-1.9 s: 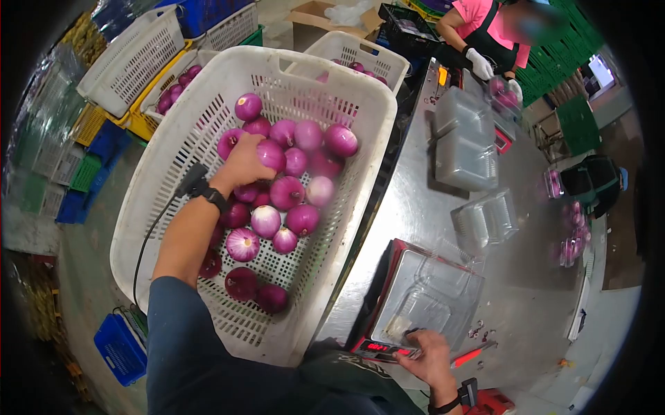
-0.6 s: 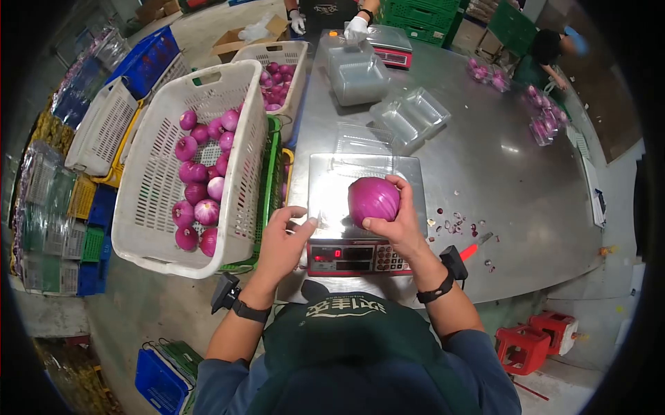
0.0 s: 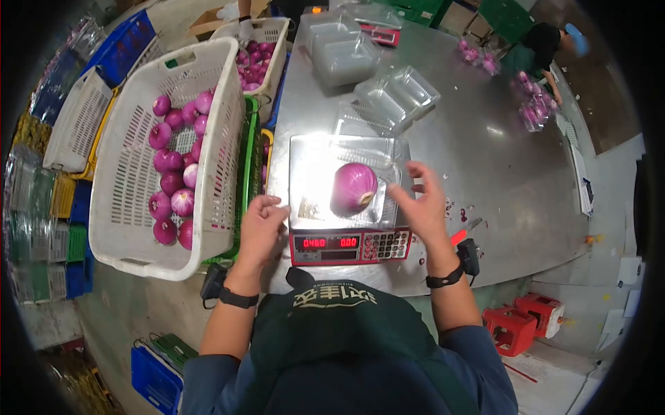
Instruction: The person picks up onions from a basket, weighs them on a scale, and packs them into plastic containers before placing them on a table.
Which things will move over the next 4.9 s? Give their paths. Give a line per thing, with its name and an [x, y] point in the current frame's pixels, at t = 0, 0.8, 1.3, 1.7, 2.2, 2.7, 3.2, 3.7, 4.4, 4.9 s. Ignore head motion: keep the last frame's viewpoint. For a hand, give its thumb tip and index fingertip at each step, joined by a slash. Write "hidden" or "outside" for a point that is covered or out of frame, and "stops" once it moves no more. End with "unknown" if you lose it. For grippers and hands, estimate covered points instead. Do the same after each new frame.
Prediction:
large red onion: [355, 186] [355, 186] [355, 186] [355, 186] [457, 169] [528, 121] [528, 121] hidden hidden hidden
clear plastic clamshell container: [364, 176] [364, 184] [353, 193] [387, 209] [455, 178] [526, 123] [526, 123] hidden hidden hidden
clear plastic clamshell container: [397, 100] [397, 100] [397, 100] [397, 100] [397, 100] [397, 100] [401, 99] [394, 97] [378, 163] [353, 182]
left hand: [288, 210]/[280, 203] [310, 214]/[313, 210] [318, 218]/[315, 203] [358, 223]/[355, 205] [351, 197]/[339, 185] [222, 222]/[198, 224] [229, 226]/[202, 215] [153, 211]/[147, 209] [167, 177]/[158, 173] [163, 159]/[155, 161]
right hand: [391, 187]/[408, 164] [409, 203]/[410, 161] [393, 227]/[397, 211] [435, 222]/[437, 204] [488, 179]/[481, 189] [502, 143]/[509, 146] [382, 103]/[383, 100] [386, 118]/[390, 117] [369, 184]/[375, 175] [316, 229]/[329, 211]

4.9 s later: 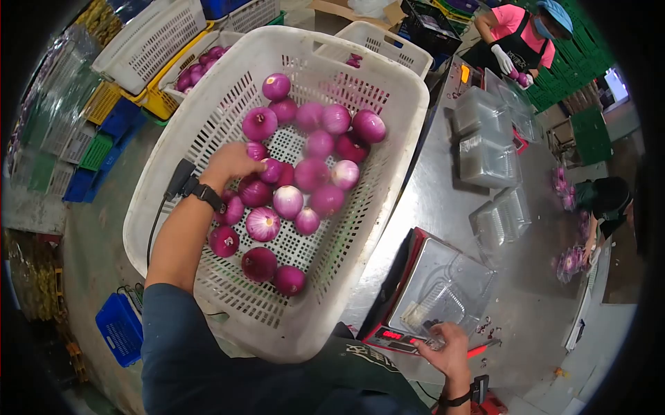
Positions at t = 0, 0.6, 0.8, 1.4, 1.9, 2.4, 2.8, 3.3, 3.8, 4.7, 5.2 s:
pinkish-purple onion: [260, 123] [262, 121] [263, 120] [331, 136] [469, 323] [457, 316] [451, 314] [449, 318] [449, 318] [449, 318] [447, 307]
glossy red onion: [255, 191] [255, 191] [255, 191] [255, 191] [255, 191] [255, 191] [269, 195] [286, 179] [265, 199] [445, 354] [467, 344]
left hand: [264, 170]/[248, 161] [270, 134]/[254, 110] [272, 134]/[259, 108] [313, 95]/[354, 111] [408, 253]/[401, 228] [273, 170]/[271, 152] [286, 217]/[299, 198] [293, 214]/[302, 199] [279, 225]/[302, 194] [467, 400]/[476, 358] [458, 348]/[478, 321]
right hand: [418, 344]/[434, 334] [428, 341]/[441, 335] [432, 339]/[444, 334] [436, 316]/[470, 292] [454, 339]/[491, 306] [440, 323]/[479, 306] [436, 321]/[472, 304] [477, 363]/[491, 359] [473, 357]/[486, 351] [452, 394]/[491, 365] [478, 374]/[495, 351]

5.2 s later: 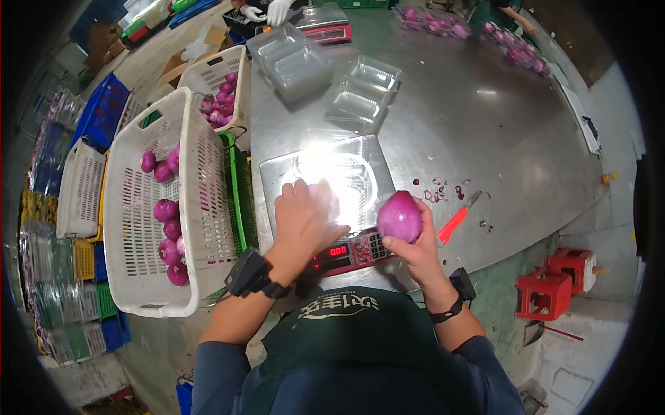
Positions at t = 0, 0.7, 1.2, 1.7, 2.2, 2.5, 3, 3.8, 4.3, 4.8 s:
clear plastic clamshell container: [338, 182] [338, 182] [338, 182] [315, 201] [318, 207] [334, 204] [415, 184] [526, 66] [526, 66] hidden
pinkish-purple onion: [315, 199] [300, 213] [297, 216] [299, 210] [299, 210] [299, 210] [416, 174] [540, 59] hidden hidden
glossy red onion: [399, 218] [349, 208] [338, 204] [336, 204] [336, 204] [336, 204] [442, 188] [549, 64] hidden hidden
left hand: [340, 226]/[325, 185] [307, 226]/[290, 191] [301, 232]/[272, 198] [270, 253]/[272, 244] [283, 242]/[279, 236] [305, 240]/[299, 224] [372, 215]/[363, 202] [186, 274]/[180, 275] [184, 281]/[182, 286] [134, 241]/[131, 240]
right hand: [385, 238]/[406, 200] [331, 229]/[353, 182] [323, 214]/[343, 176] [356, 216]/[343, 173] [362, 231]/[364, 219] [388, 221]/[396, 206] [458, 182]/[445, 185] [417, 96]/[421, 91] [339, 125]/[336, 121] [338, 114]/[349, 115]

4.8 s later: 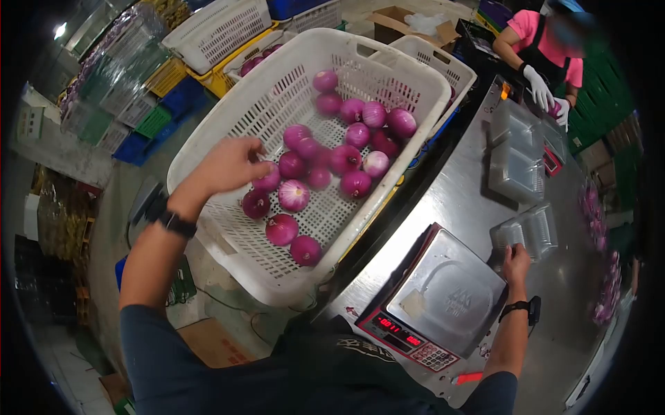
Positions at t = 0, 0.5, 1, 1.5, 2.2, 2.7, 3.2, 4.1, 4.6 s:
clear plastic clamshell container: [524, 234] [524, 239] [453, 298] [454, 297] [454, 297] [454, 297] [454, 297] [454, 297] [452, 288]
dark red onion: [292, 165] [295, 160] [286, 147] [394, 232] [443, 308] [440, 318] [440, 318] [438, 328] [433, 326]
pale pink onion: [376, 164] [376, 164] [376, 164] [376, 164] [378, 160] [376, 130] [454, 404] [484, 363] [489, 373]
left hand: [268, 171]/[259, 159] [306, 172]/[290, 154] [297, 148]/[296, 136] [389, 159]/[421, 207] [377, 169]/[381, 154] [372, 136]/[379, 109] [416, 393]/[469, 372] [429, 338]/[452, 313] [427, 344]/[442, 308]
right hand: [509, 245]/[512, 251] [509, 244]/[516, 254] [421, 331]/[439, 329] [357, 261]/[439, 210] [421, 316]/[465, 306] [481, 353]/[492, 348] [416, 398]/[459, 338] [446, 345]/[482, 324] [490, 309]/[500, 298]

